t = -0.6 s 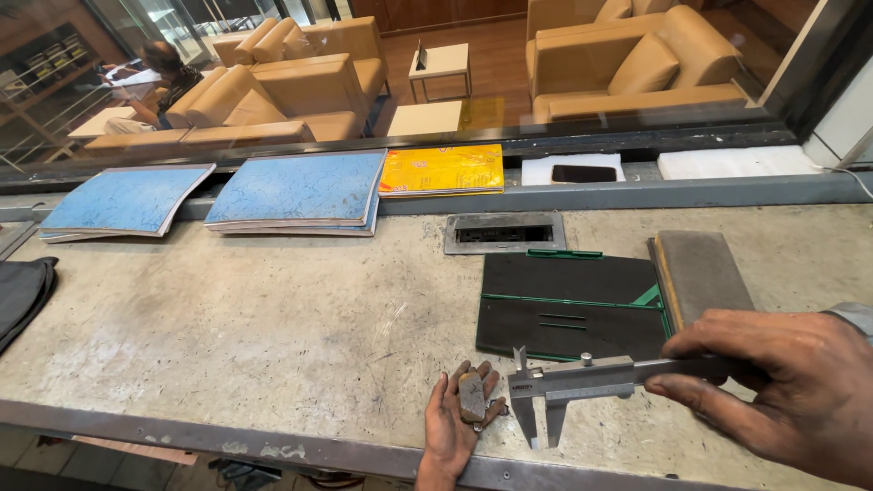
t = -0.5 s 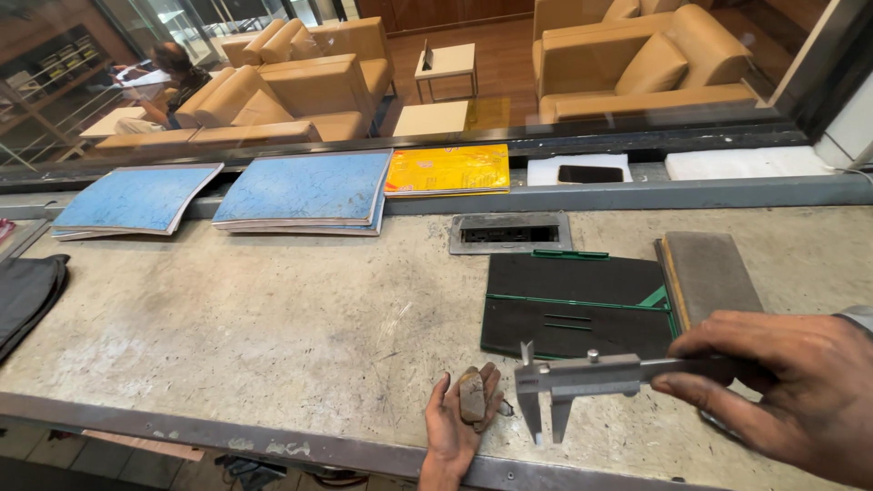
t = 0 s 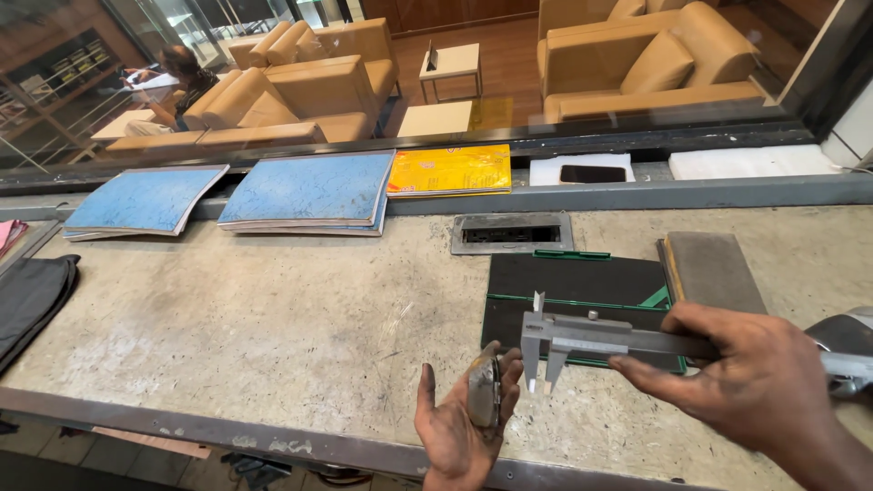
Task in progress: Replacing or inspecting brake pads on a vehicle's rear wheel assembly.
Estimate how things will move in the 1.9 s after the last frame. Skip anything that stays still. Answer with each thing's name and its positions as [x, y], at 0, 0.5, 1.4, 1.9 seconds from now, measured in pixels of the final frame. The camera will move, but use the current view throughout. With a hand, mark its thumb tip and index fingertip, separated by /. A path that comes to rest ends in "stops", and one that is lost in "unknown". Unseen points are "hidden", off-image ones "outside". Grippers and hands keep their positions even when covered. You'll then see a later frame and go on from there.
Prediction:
steel vernier caliper: [584, 336] [578, 307] [490, 356] [554, 301]
worn brake pad: [484, 390] [483, 391] [486, 387] [458, 391]
left hand: [420, 366]/[497, 346] [488, 381]/[485, 344] [413, 368]/[471, 337] [392, 366]/[466, 344]
right hand: [627, 374]/[669, 358] [606, 344]/[636, 338] [506, 373]/[491, 364] [593, 339]/[586, 311]

